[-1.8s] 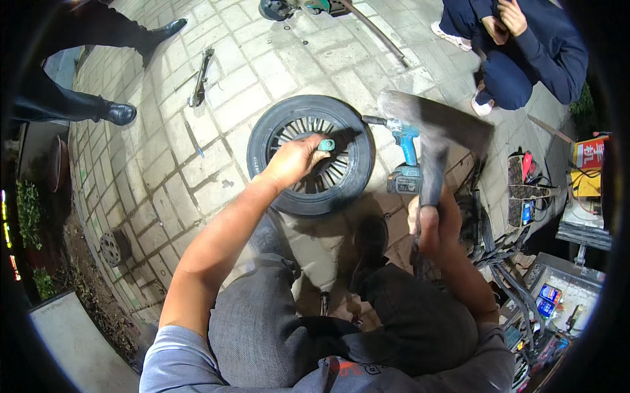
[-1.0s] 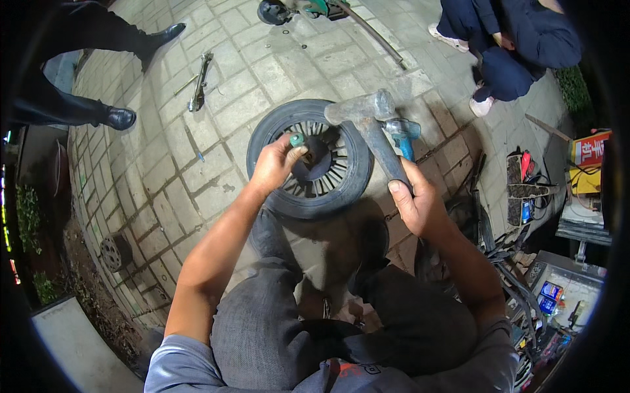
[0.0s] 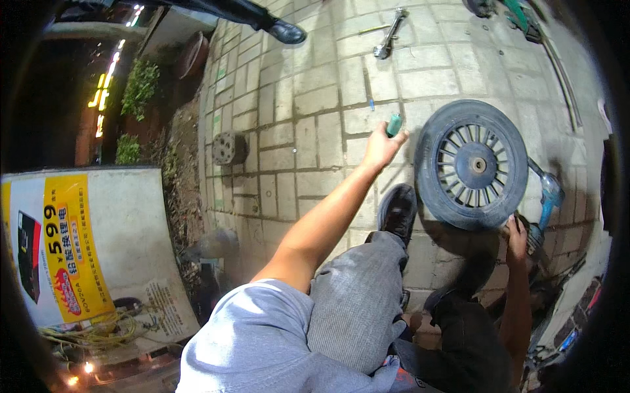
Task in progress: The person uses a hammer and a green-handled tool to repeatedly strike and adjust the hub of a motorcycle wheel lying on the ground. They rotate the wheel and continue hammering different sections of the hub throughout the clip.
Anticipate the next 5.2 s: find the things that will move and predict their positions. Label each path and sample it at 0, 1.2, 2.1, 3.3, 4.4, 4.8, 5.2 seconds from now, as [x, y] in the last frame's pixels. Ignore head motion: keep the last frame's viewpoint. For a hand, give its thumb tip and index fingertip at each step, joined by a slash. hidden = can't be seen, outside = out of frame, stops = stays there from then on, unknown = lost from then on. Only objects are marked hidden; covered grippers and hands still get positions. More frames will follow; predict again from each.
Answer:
green-handled screwdriver: [394, 127] [322, 158] [308, 231] stops
motorcycle wheel with tire: [474, 164] [447, 131] [473, 180] [459, 143] [463, 221] [412, 166] [395, 157]
metal block with holes: [229, 148] [229, 148] [229, 148] [239, 153] [323, 142] stops
left hand: [403, 133]/[389, 125] [316, 127]/[312, 133] [321, 228]/[317, 223] [244, 160]/[238, 159] [396, 196]/[400, 209] [334, 167]/[345, 166] [331, 162]/[333, 164]
right hand: [513, 216]/[511, 213] [486, 138]/[490, 117] [508, 226]/[509, 225] [510, 174]/[521, 158] [505, 263]/[505, 255] [471, 214]/[465, 202] [446, 187]/[443, 187]

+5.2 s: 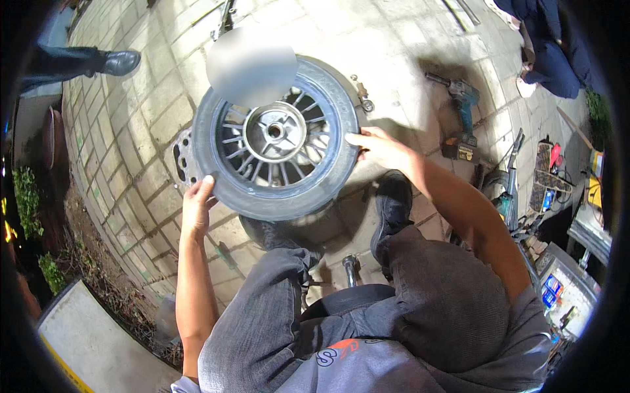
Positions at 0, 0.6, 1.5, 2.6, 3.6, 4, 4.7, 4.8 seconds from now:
steel hammer: [474, 184] [466, 204] [512, 166] [365, 79] [254, 133] [312, 112] [394, 61] [409, 58]
green-handled screwdriver: [228, 260] [210, 258] [146, 247] [228, 139] [262, 123] [262, 124] [287, 87] [288, 86]
left hand: [210, 178]/[215, 176] [201, 194]/[201, 192] [139, 206]/[138, 197] [242, 145]/[235, 126] [273, 133]/[268, 118] [275, 129]/[269, 109] [297, 100]/[292, 90] [299, 97]/[293, 87]
right hand: [348, 139]/[343, 140] [474, 196]/[484, 195] [494, 164]/[493, 168] [400, 124]/[412, 113] [390, 154]/[386, 97] [391, 141]/[397, 109] [415, 128]/[421, 100] [410, 129]/[415, 103]

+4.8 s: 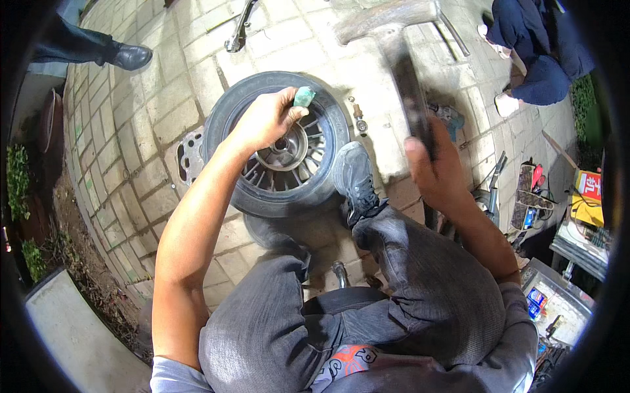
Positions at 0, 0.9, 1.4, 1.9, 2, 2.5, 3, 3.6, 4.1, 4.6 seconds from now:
steel hammer: [409, 90] [381, 102] [309, 120] [370, 99] [399, 97] [424, 125] [415, 131] [403, 141] [394, 138] [394, 145]
green-handled screwdriver: [299, 101] [257, 127] [262, 122] [271, 118] [277, 110] [321, 126] [332, 125] [322, 126] [316, 123] [284, 123]
left hand: [306, 112]/[302, 103] [267, 134]/[264, 121] [271, 134]/[269, 118] [282, 129]/[275, 113] [289, 124]/[281, 112] [317, 139]/[319, 126] [328, 137]/[333, 125] [319, 136]/[321, 128] [317, 139]/[316, 126] [288, 141]/[292, 124]
right hand: [402, 146]/[407, 124] [396, 146]/[400, 127] [354, 157]/[353, 116] [390, 148]/[395, 125] [407, 148]/[411, 129] [424, 166]/[427, 150] [417, 171]/[421, 157] [408, 181]/[411, 166] [402, 176]/[407, 160] [398, 181]/[405, 167]

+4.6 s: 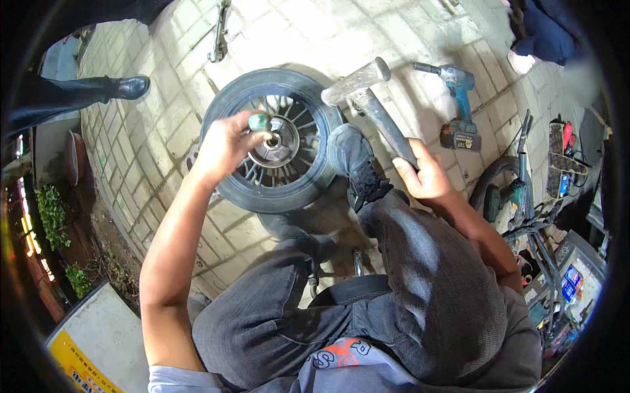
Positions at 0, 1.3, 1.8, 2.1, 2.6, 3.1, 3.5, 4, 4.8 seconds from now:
steel hammer: [384, 122] [367, 231] [370, 190] [358, 197] [405, 224] [381, 162] [372, 156] [284, 119] [316, 88]
green-handled screwdriver: [261, 125] [292, 176] [294, 177] [296, 176] [296, 177] [256, 178] [244, 155] [250, 142] [237, 117]
left hand: [268, 141]/[269, 123] [283, 183]/[289, 164] [291, 186]/[291, 163] [291, 188]/[294, 164] [289, 181]/[292, 160] [267, 182]/[258, 166] [249, 159]/[245, 145] [260, 149]/[251, 137] [246, 125]/[244, 116]
right hand: [394, 162]/[401, 145] [379, 228]/[384, 197] [381, 206]/[390, 177] [382, 209]/[389, 182] [388, 213]/[395, 182] [395, 183]/[408, 169] [387, 179]/[401, 167] [298, 168]/[323, 153] [337, 130]/[364, 143]

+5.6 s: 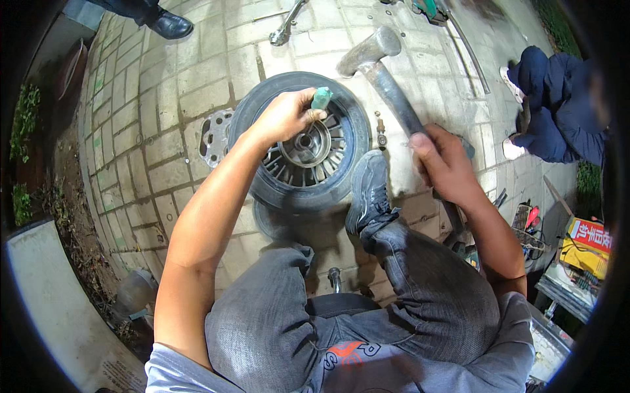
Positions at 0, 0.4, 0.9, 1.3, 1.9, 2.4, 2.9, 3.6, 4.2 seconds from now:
steel hammer: [398, 104] [381, 129] [406, 118] [383, 129] [409, 139] [401, 150] [439, 132] [412, 138] [395, 144]
green-handled screwdriver: [319, 102] [324, 116] [285, 126] [298, 133] [305, 127] [311, 103] [344, 112] [319, 106] [292, 132]
left hand: [324, 116]/[325, 105] [321, 127]/[318, 113] [296, 135]/[295, 120] [308, 143]/[308, 130] [310, 140]/[308, 127] [318, 118]/[316, 108] [348, 127]/[339, 117] [323, 122]/[319, 111] [300, 142]/[301, 128]
right hand: [418, 136]/[419, 152] [394, 150]/[399, 159] [418, 144]/[415, 163] [398, 160]/[406, 173] [386, 181]/[396, 169] [412, 179]/[419, 189] [435, 162]/[428, 176] [418, 159]/[413, 177] [404, 175]/[411, 185]

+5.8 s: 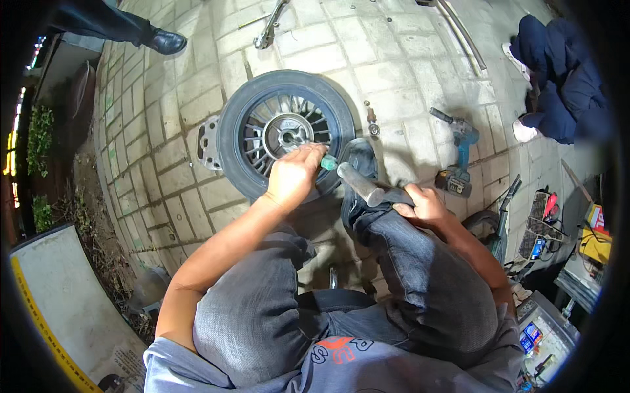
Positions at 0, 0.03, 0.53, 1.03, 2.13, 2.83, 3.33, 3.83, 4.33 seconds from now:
steel hammer: [388, 196] [390, 198] [398, 203] [413, 151] [408, 145] [403, 164] stops
green-handled screwdriver: [325, 161] [326, 163] [315, 160] [328, 109] [230, 115] [246, 173] [262, 172] [229, 176] [309, 205]
left hand: [316, 165]/[325, 150] [315, 165]/[325, 151] [306, 162]/[314, 147] [328, 123]/[320, 111] [221, 112]/[222, 100] [239, 169]/[240, 157] [259, 166]/[261, 155] [221, 165]/[224, 152] [272, 215]/[268, 165]
right hand: [398, 214]/[407, 195] [396, 212]/[406, 194] [396, 211]/[407, 196] [411, 173]/[415, 178] [413, 159]/[413, 177] [304, 311]/[283, 292] [334, 324]/[325, 303] [304, 256]/[303, 230] [309, 211]/[310, 200]

